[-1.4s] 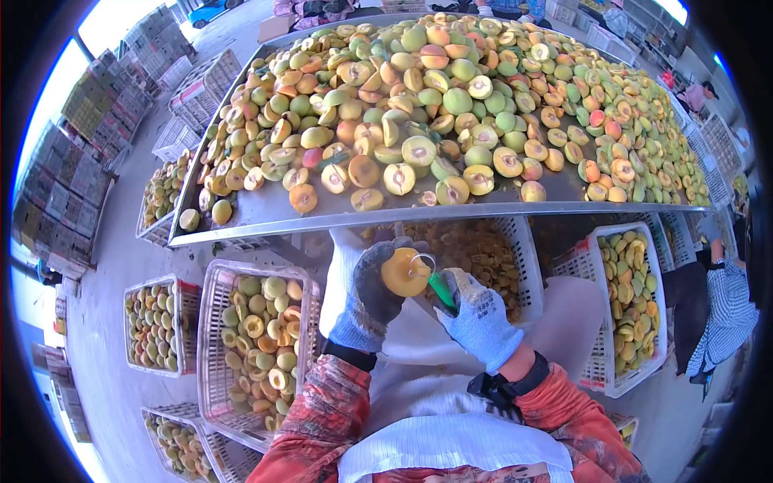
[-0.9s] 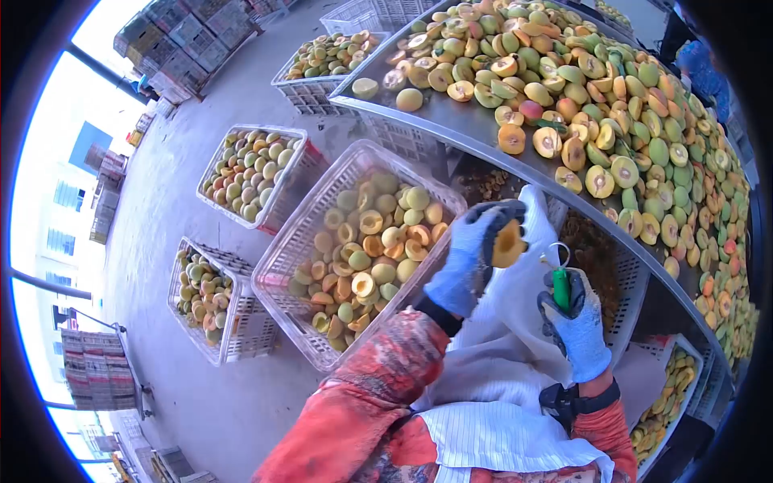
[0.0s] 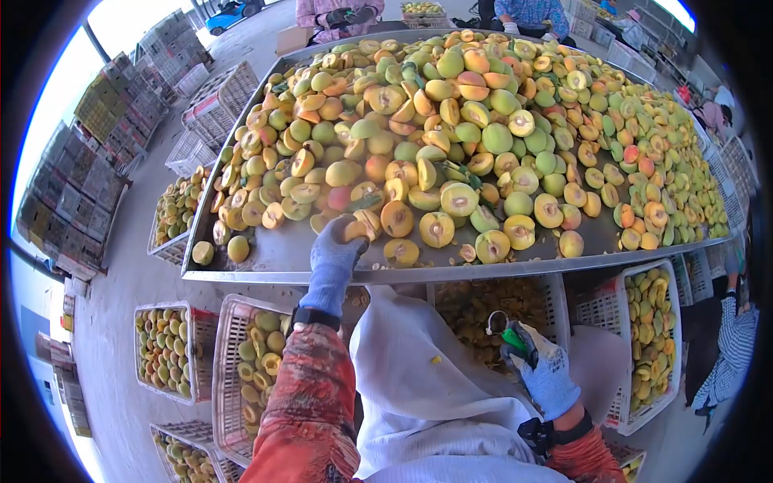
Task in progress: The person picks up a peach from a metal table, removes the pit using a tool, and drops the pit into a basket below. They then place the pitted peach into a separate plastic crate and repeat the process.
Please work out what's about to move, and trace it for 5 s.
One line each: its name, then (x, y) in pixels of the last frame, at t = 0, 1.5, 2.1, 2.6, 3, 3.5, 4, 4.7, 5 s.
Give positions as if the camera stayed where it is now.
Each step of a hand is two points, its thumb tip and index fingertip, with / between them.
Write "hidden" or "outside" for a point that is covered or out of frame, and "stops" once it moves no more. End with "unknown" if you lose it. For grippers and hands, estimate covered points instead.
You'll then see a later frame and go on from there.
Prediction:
green-handled pitting tool: (511, 337) (546, 359) (534, 338) (494, 358) (475, 366) (473, 379) (479, 365) (480, 378) (497, 369)
orange peach half: (354, 231) (405, 346) hidden hidden hidden hidden hidden hidden hidden
yellow peach half: (401, 252) (401, 252) (413, 247) (416, 300) (459, 359) (465, 366) (464, 348) (473, 370) (489, 358)
peach pit with yellow flesh: hidden hidden hidden (412, 299) (458, 358) (461, 352) (463, 348) hidden hidden
left hand: (357, 243)/(346, 222) (393, 318)/(413, 317) (421, 252)/(397, 240) (406, 288)/(410, 256) (451, 343)/(464, 318) (453, 353)/(455, 331) (449, 333)/(465, 314) (473, 357)/(474, 332) (485, 337)/(488, 320)
right hand: (505, 357)/(516, 327) (547, 343)/(520, 383) (530, 351)/(536, 344) (491, 380)/(501, 356) (472, 389)/(490, 365) (464, 401)/(466, 392) (477, 385)/(495, 350) (475, 403)/(491, 367) (493, 396)/(497, 376)

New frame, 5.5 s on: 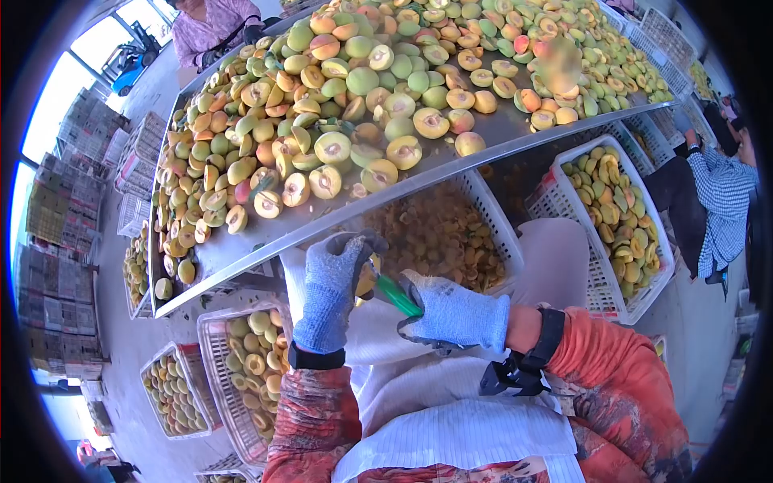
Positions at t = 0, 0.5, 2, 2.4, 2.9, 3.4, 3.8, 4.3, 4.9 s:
green-handled pitting tool: (394, 293) (403, 275) (460, 252) (474, 251) (480, 218) (433, 240) (467, 241) (436, 262) (407, 273)
yellow peach half: (367, 277) (398, 246) (425, 223) (428, 229) (411, 194) (410, 242) (362, 272) (403, 266) (378, 256)
peach pit with yellow flesh: hidden hidden hidden (426, 229) (457, 192) (419, 209) (449, 219) (415, 233) hidden
left hand: (359, 238)/(367, 233) (394, 222)/(388, 208) (434, 182)/(440, 198) (430, 195)/(437, 204) (399, 168)/(414, 164) (389, 228)/(410, 211) (336, 246)/(377, 238) (402, 245)/(399, 227) (352, 230)/(377, 218)
right hand: (404, 327)/(400, 292) (404, 317)/(409, 281) (472, 279)/(447, 279) (484, 282)/(460, 265) (485, 237)/(476, 220) (422, 251)/(421, 231) (465, 260)/(474, 238) (435, 282)/(445, 257) (415, 296)/(419, 262)

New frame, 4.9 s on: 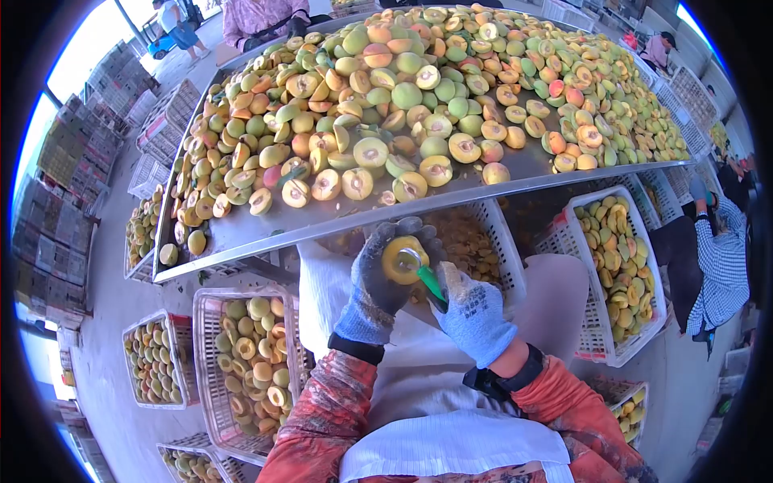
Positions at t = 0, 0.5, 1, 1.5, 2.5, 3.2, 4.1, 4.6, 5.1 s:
green-handled pitting tool: (428, 280) (419, 303) (471, 261) (511, 247) (415, 304) (415, 302) (458, 287) (501, 246) (463, 250)
yellow peach half: (405, 260) (387, 267) hidden hidden hidden hidden hidden hidden hidden
yellow peach half: (356, 184) (356, 184) (356, 184) (377, 187) (394, 280) (400, 265) (436, 258) (445, 226) (439, 243)
reddish peach pit: hidden hidden (358, 180) (366, 201) (397, 283) hidden hidden (495, 210) (458, 225)
left hand: (387, 231)/(412, 225) (366, 251)/(364, 232) (298, 235)/(290, 220) (380, 195)/(368, 173) (390, 263)/(396, 244) (381, 251)/(382, 235) (439, 226)/(442, 224) (430, 200)/(449, 204) (430, 230)/(441, 217)
right hand: (432, 302)/(440, 272) (411, 329)/(410, 304) (468, 279)/(477, 256) (515, 265)/(506, 250) (413, 321)/(416, 307) (409, 335)/(423, 298) (457, 323)/(444, 308) (510, 270)/(484, 249) (456, 266)/(457, 256)

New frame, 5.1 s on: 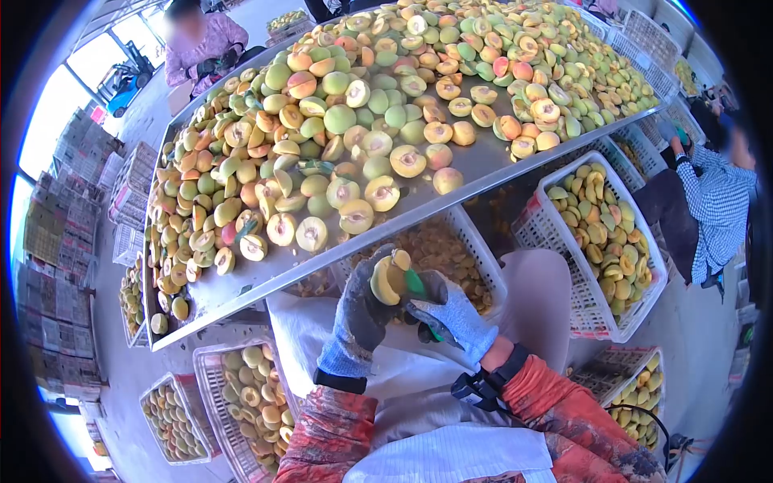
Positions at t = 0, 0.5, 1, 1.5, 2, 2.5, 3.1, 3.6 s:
green-handled pitting tool: (414, 283) (394, 305) (363, 338) (422, 284) (396, 278) (353, 319) (354, 341) (349, 329)
yellow peach half: (388, 280) (352, 296) (335, 308) hidden hidden hidden hidden hidden
large yellow-green peach half: (312, 234) (312, 234) (312, 234) (312, 234) (290, 243) (325, 309) (322, 322) (332, 320)
peach pit with pale flesh: hidden (310, 234) (310, 234) (310, 234) (318, 264) (330, 307) hidden hidden
left hand: (371, 272)/(384, 252) (318, 274)/(348, 265) (300, 290)/(317, 276) (278, 263)/(262, 255) (295, 237)/(297, 218) (315, 303)/(314, 279) (319, 317)/(318, 297) (308, 300)/(322, 285)
right hand: (408, 303)/(409, 289) (402, 318)/(406, 294) (365, 355)/(366, 327) (422, 303)/(429, 276) (397, 301)/(400, 263) (362, 344)/(367, 305) (349, 359)/(358, 347) (378, 353)/(364, 314)

